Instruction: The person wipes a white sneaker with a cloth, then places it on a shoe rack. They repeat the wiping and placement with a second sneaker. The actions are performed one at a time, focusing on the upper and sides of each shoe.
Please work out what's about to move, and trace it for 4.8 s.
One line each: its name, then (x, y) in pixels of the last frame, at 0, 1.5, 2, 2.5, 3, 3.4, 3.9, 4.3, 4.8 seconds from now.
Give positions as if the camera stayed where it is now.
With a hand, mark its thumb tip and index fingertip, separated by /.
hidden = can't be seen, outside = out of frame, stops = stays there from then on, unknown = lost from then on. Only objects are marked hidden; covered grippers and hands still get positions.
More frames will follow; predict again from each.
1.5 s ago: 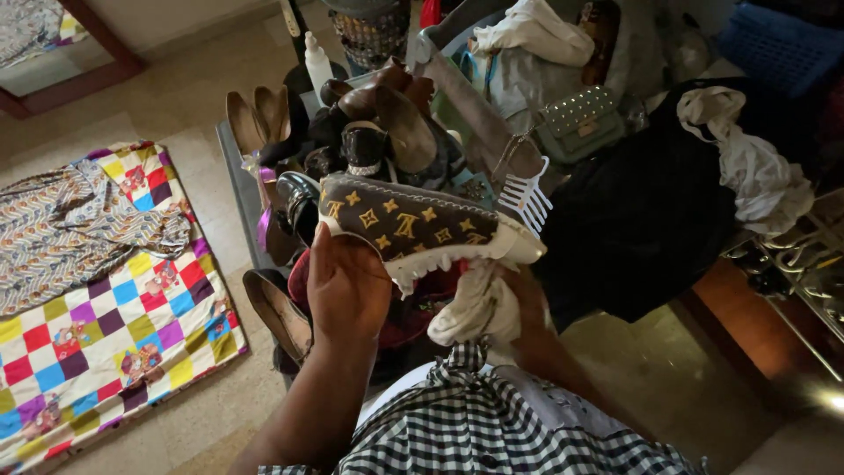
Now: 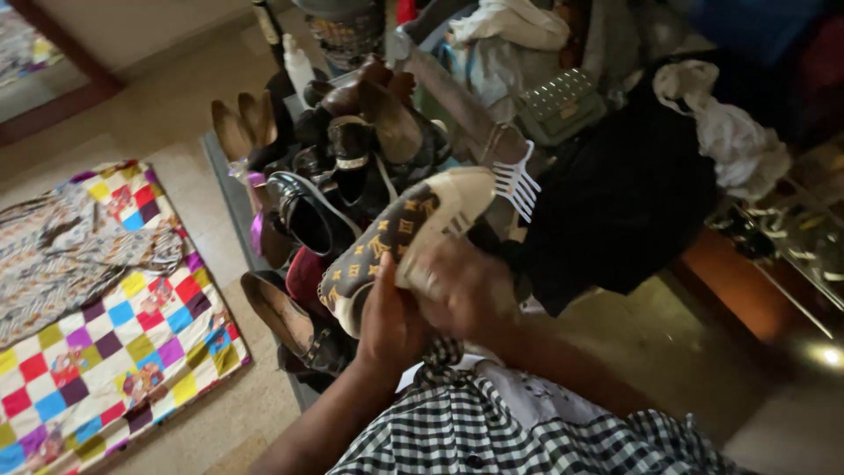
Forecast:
white sneaker with brown monogram sides: (402, 237) (818, 393) outside outside outside outside outside outside outside
white wiping cloth: (438, 268) outside outside outside outside outside outside outside outside
left hand: (394, 259)/(418, 237) (761, 338)/(789, 357) outside outside outside outside outside outside outside
right hand: (432, 283)/(432, 255) outside outside outside outside outside outside outside outside

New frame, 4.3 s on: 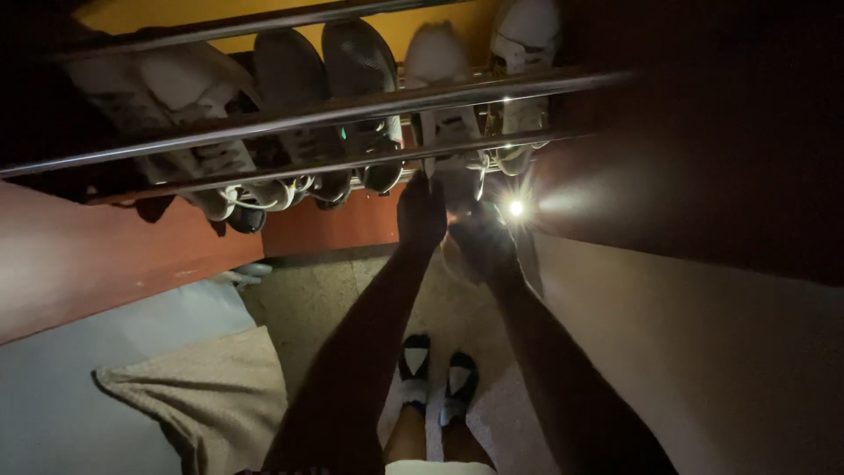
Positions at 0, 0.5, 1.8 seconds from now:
white sneaker with brown monogram sides: (446, 112) (457, 85) (454, 98)
white wiping cloth: (462, 259) (461, 216) (488, 201)
left hand: (436, 177)/(428, 174) (440, 156)/(435, 143) (445, 154)/(428, 147)
right hand: (452, 239)/(449, 225) (441, 185)/(444, 158) (486, 177)/(510, 143)

